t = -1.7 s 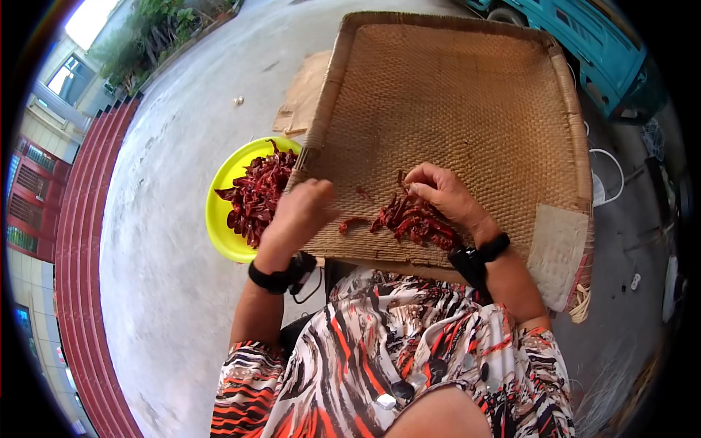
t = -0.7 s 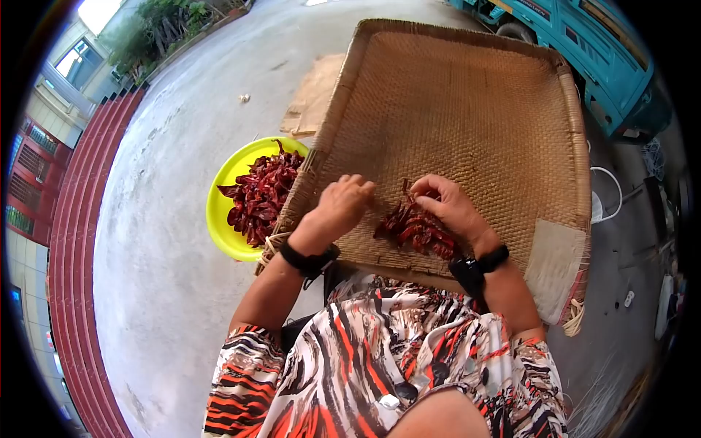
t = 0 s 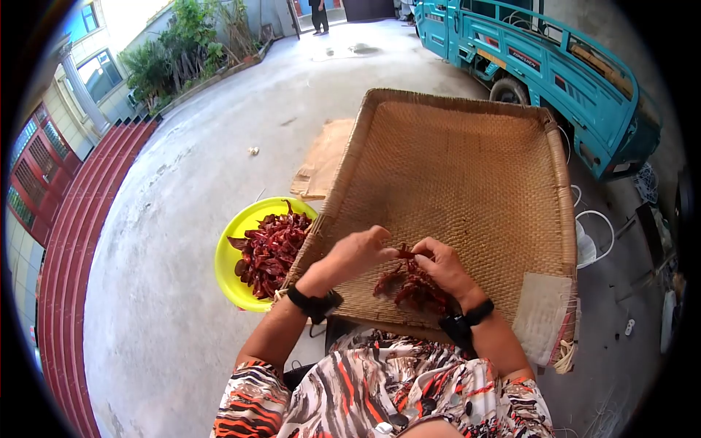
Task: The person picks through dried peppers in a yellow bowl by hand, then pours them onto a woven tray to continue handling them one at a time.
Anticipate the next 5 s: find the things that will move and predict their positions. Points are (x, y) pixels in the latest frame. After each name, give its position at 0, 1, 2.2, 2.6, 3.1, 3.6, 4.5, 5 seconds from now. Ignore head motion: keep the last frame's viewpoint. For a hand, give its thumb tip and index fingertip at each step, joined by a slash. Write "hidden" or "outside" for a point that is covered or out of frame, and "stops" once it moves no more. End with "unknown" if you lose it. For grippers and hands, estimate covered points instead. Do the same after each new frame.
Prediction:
left hand: (390, 250)/(383, 241) (398, 280)/(396, 276) (337, 239)/(336, 230) (374, 246)/(370, 237) (423, 259)/(426, 238) (405, 255)/(403, 249) (407, 276)/(411, 263) (413, 277)/(411, 269)
right hand: (417, 258)/(414, 255) (409, 283)/(408, 276) (421, 257)/(420, 252) (426, 252)/(426, 246) (423, 243)/(424, 239) (432, 243)/(431, 224) (426, 269)/(428, 264) (423, 269)/(420, 265)

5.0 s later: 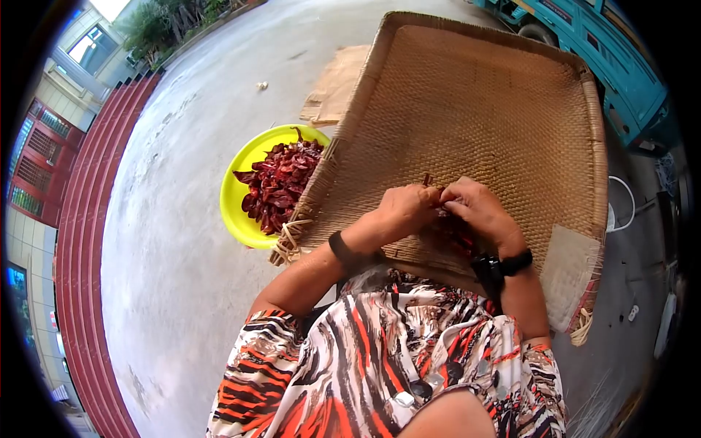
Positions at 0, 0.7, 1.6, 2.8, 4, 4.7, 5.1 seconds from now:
left hand: (438, 213)/(436, 204) (321, 157)/(315, 148) (427, 204)/(426, 201) (407, 188)/(411, 184) (398, 189)/(396, 175) (315, 146)/(308, 149) (348, 170)/(347, 161)
right hand: (450, 205)/(447, 200) (448, 193)/(446, 188) (439, 204)/(435, 198) (445, 200)/(440, 192) (439, 196)/(436, 188) (447, 209)/(450, 196) (448, 205)/(447, 195)

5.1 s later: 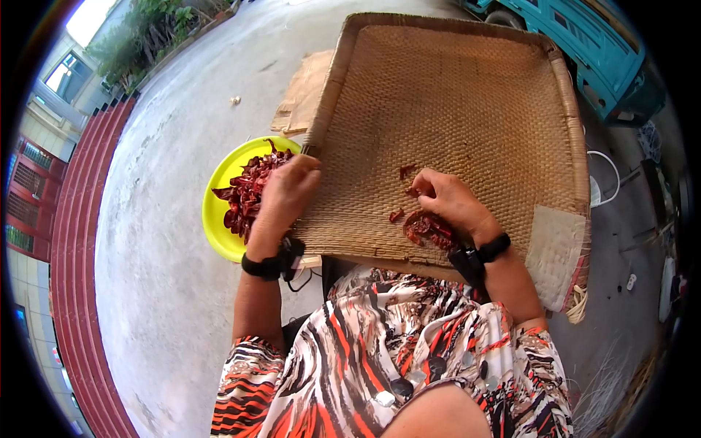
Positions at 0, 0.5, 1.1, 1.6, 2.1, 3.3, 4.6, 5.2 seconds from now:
left hand: (317, 176)/(315, 167) (404, 199)/(401, 198) (295, 172)/(287, 157) (388, 189)/(385, 176) (395, 161)/(411, 175) (403, 200)/(402, 201) (397, 206)/(390, 199) (302, 176)/(297, 164)
right hand: (422, 198)/(420, 189) (411, 197)/(412, 190) (412, 196)/(407, 170) (408, 188)/(409, 180) (399, 190)/(399, 183) (414, 195)/(412, 193) (401, 203)/(402, 203) (417, 224)/(417, 216)

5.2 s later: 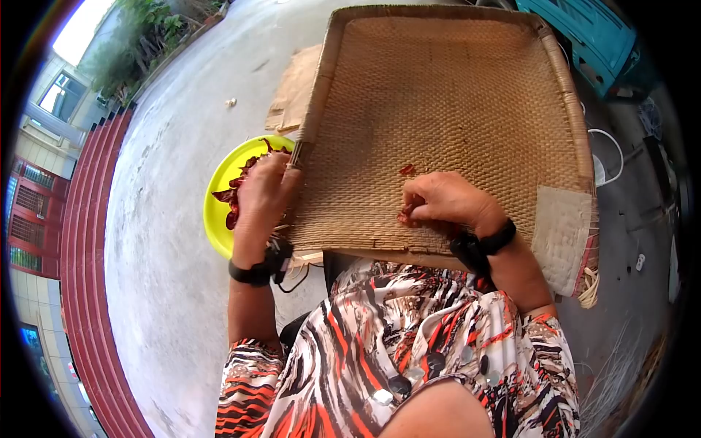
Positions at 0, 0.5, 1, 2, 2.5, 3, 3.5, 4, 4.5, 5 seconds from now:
small pile of dried pepper scraps: (409, 218) (420, 206) (420, 206) (420, 206) (420, 206) (420, 206) (417, 192) (405, 165) (403, 166) hidden
left hand: (294, 172)/(288, 160) (395, 190)/(390, 181) (319, 169)/(313, 171) (377, 199)/(368, 196) (293, 172)/(291, 163) (421, 187)/(400, 171) (277, 170)/(265, 156) (393, 193)/(385, 176) (404, 191)/(407, 193) (294, 167)/(279, 163)
right hand: (415, 212)/(415, 205) (407, 189)/(404, 193) (406, 220)/(410, 209) (403, 190)/(404, 186) (432, 198)/(436, 185) (413, 168)/(409, 164) (420, 210)/(421, 195) (419, 163)/(412, 146) (415, 163)/(410, 150) (434, 145)/(432, 142)

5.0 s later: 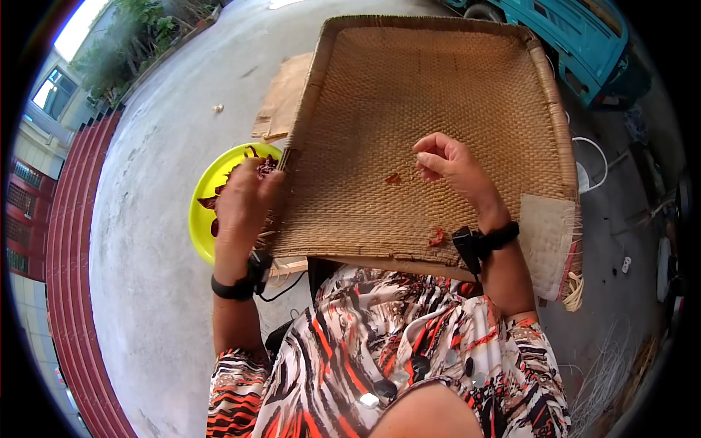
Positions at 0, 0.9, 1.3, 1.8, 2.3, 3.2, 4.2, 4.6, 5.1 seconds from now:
yellow plastic bowl: (215, 197) (215, 197) (215, 197) (215, 197) (215, 197) (240, 207) (167, 185) (271, 76) (387, 46)
heap of dried red peppers: (219, 195) (219, 195) (219, 195) (219, 195) (219, 195) (247, 203) (172, 181) (286, 78) (408, 101)
left hand: (280, 175)/(266, 171) (425, 247)/(439, 234) (431, 244)/(442, 233) (441, 235)/(439, 224) (396, 175)/(408, 173) (209, 232)/(194, 243) (158, 244)/(160, 238) (205, 139)/(206, 125) (300, 98)/(282, 54)
right hand: (419, 155)/(416, 152) (398, 183)/(394, 179) (402, 167)/(400, 164) (426, 144)/(424, 142) (399, 176)/(397, 173) (396, 184)/(394, 181) (397, 190)/(395, 187) (447, 128)/(441, 128) (466, 124)/(465, 121)

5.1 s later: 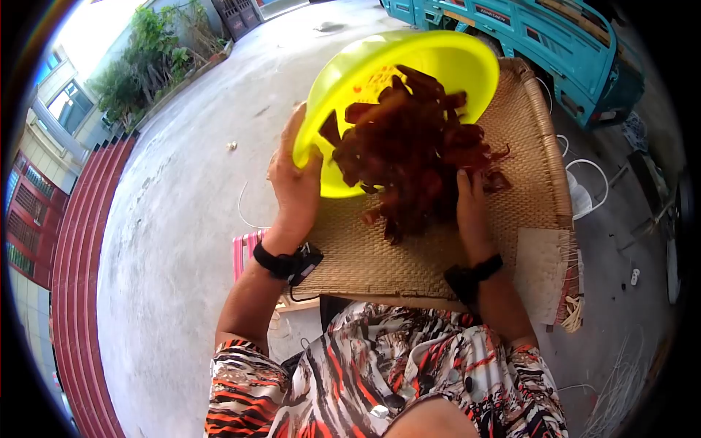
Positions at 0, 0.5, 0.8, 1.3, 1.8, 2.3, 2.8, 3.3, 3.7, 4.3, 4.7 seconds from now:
yellow plastic bowl: (389, 104) (427, 88) (384, 71) (511, 106) (659, 222) (580, 270) (570, 251) stops
heap of dried red peppers: (411, 148) (419, 191) stops
left hand: (314, 154)/(298, 113) (329, 139)/(317, 102) (316, 138)/(296, 119) (430, 252)/(438, 229) (417, 261)/(428, 243) (418, 262)/(428, 244) (417, 262)/(426, 245) (422, 262)/(426, 246) (422, 261)/(425, 244) (419, 261)/(424, 244) (416, 263)/(415, 247)
right hand: (462, 169)/(462, 165) (464, 177)/(485, 162) (466, 170)/(491, 149) (538, 181)/(534, 172) (639, 277)/(641, 272) (566, 302)/(570, 294) (516, 299)/(518, 302) (509, 307)/(512, 309) (517, 304)/(520, 307) (528, 300)/(530, 303) (549, 295)/(548, 295)

